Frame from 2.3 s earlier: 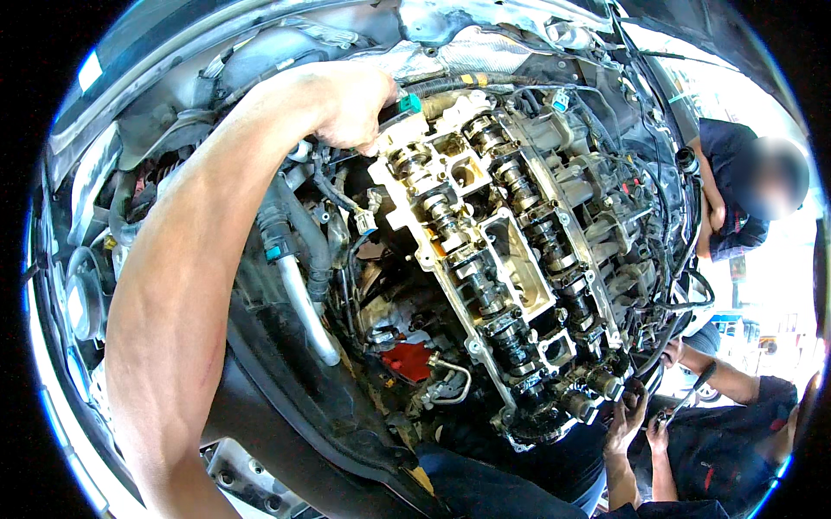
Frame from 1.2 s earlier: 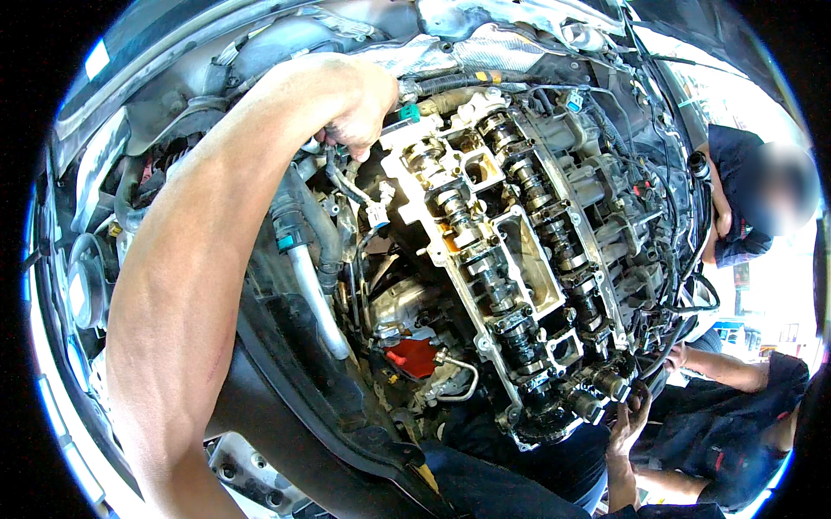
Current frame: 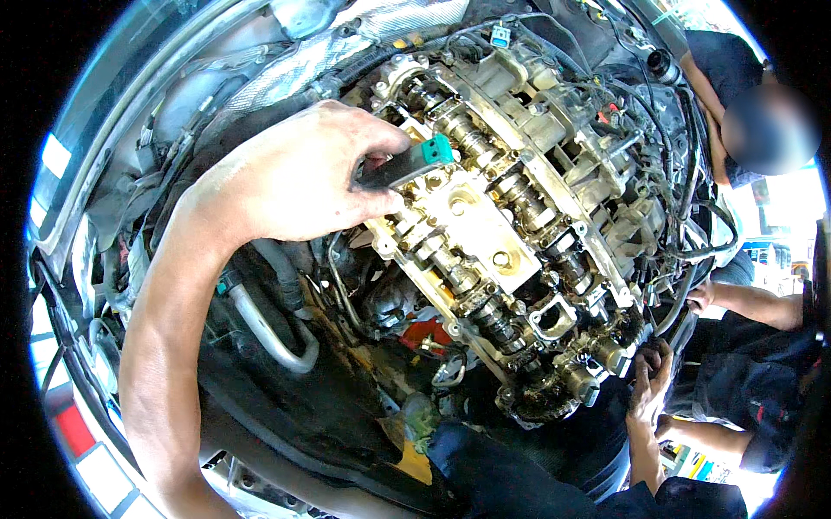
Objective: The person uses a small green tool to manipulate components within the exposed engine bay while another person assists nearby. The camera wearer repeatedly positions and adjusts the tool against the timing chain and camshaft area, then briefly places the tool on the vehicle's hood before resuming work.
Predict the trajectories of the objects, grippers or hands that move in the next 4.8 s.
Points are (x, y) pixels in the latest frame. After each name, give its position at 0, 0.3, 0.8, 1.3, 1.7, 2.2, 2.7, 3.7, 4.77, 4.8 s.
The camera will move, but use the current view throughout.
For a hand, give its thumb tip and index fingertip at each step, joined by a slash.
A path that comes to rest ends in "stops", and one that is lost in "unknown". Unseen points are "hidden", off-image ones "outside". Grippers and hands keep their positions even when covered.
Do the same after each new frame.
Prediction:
small black flashlight with green tip: (408, 162) (395, 152) (423, 157) (357, 175) (346, 206) (356, 221) (358, 240) (469, 349) (402, 374) (393, 378)
left hand: (386, 203)/(389, 148) (382, 185)/(374, 137) (408, 187)/(404, 142) (320, 196)/(331, 158) (313, 225)/(329, 182) (310, 248)/(329, 203) (348, 280)/(346, 224) (471, 383)/(449, 345) (420, 390)/(395, 357) (416, 392)/(391, 358)
right hand: (640, 356)/(654, 338) (638, 356)/(654, 337) (638, 356)/(652, 339) (645, 354)/(659, 333) (645, 352)/(661, 333) (644, 351)/(657, 331) (644, 347)/(650, 332) (469, 448)/(460, 442) (441, 422)/(442, 419) (440, 421)/(441, 418)

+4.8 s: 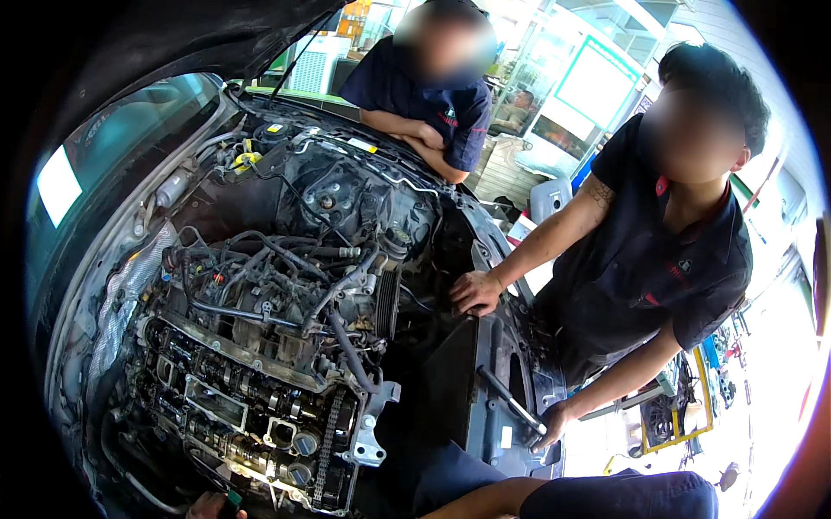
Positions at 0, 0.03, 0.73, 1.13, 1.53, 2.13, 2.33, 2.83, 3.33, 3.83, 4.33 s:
small black flashlight with green tip: (230, 505) (225, 508) (216, 501) outside outside outside outside outside outside outside outside
left hand: (244, 512)/(224, 496) (242, 513)/(222, 497) (232, 507)/(221, 500) outside outside outside outside outside outside outside outside

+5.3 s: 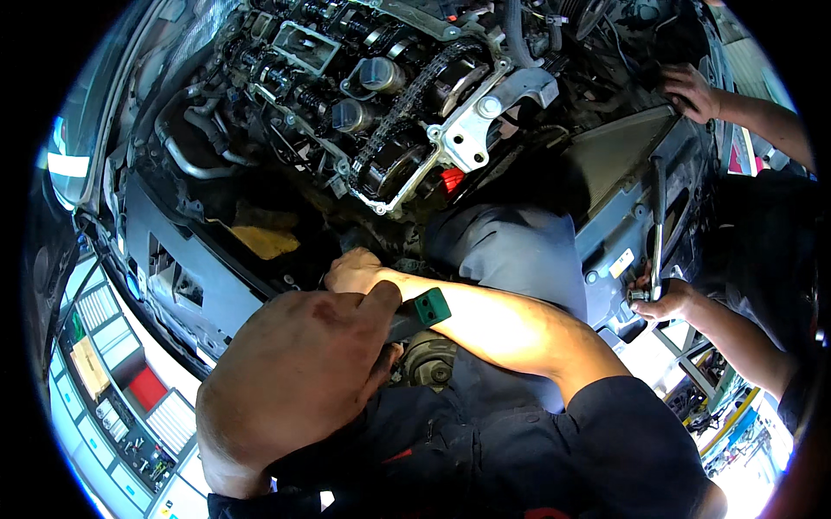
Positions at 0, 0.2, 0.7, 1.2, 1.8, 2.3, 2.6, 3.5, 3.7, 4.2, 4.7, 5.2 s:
small black flashlight with green tip: (413, 317) (445, 302) (440, 278) (453, 254) (430, 259) (369, 254) (440, 262) (262, 233) (275, 208) (242, 214) (108, 443) (161, 299)
left hand: (397, 347)/(384, 304) (435, 328)/(425, 274) (437, 323)/(419, 247) (447, 300)/(415, 240) (423, 309)/(399, 240) (441, 277)/(404, 224) (445, 303)/(415, 236) (259, 263)/(245, 238) (274, 234)/(258, 216) (258, 220)/(233, 217) (100, 425)/(106, 422) (163, 283)/(162, 282)
right hand: (335, 283)/(343, 277) (342, 285)/(347, 276) (353, 291)/(355, 282) (363, 296)/(365, 287) (358, 289)/(360, 282) (348, 275)/(351, 269) (349, 284)/(353, 278) (358, 282)/(360, 278) (362, 278)/(363, 276) (385, 274)/(384, 271) (363, 265)/(363, 258) (356, 275)/(354, 264)

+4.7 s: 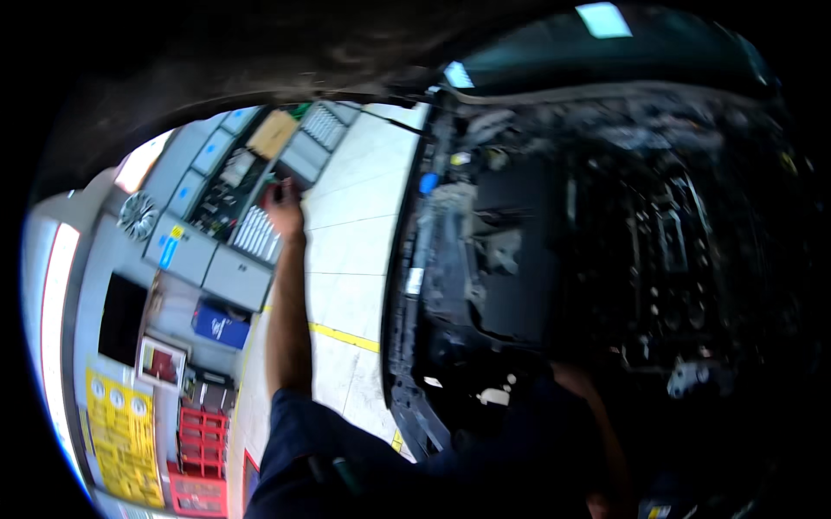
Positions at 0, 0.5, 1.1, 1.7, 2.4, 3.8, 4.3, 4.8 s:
small black flashlight with green tip: (278, 191) (466, 231) (459, 239) (469, 228) (472, 225) hidden hidden hidden
left hand: (294, 180)/(297, 187) (484, 230)/(476, 227) (474, 239)/(466, 242) (483, 234)/(475, 221) (479, 233)/(467, 214) (457, 195)/(450, 183) (606, 379)/(616, 364) (597, 397)/(602, 378)
right hand: (545, 370)/(546, 367) (542, 371)/(547, 364) (541, 374)/(543, 367) (543, 375)/(547, 371) (549, 368)/(552, 362) (531, 353)/(532, 343) (532, 346)/(534, 337) (523, 349)/(522, 338)

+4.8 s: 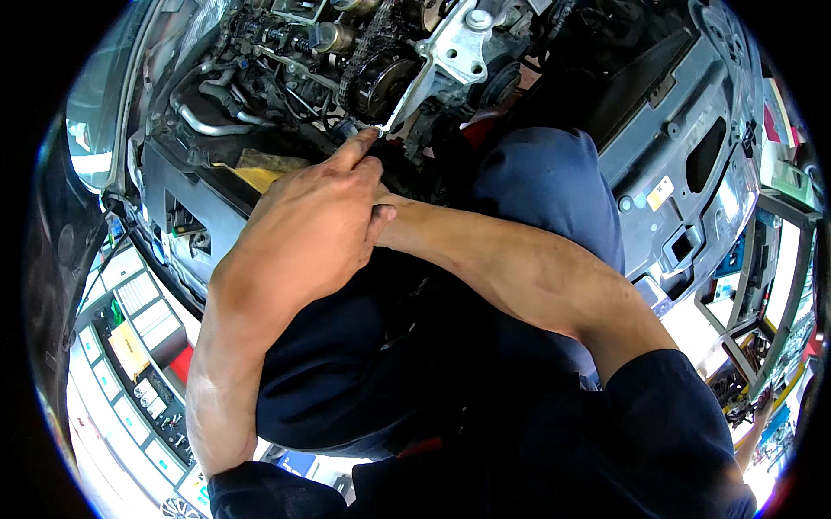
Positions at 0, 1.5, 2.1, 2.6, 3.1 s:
left hand: (384, 205)/(364, 183) (351, 153)/(337, 147) (349, 154)/(337, 148) (344, 158)/(333, 147) (330, 150)/(318, 128)
right hand: (332, 237)/(325, 230) (432, 246)/(434, 235) (425, 250)/(430, 238) (420, 253)/(423, 246) (409, 258)/(410, 249)

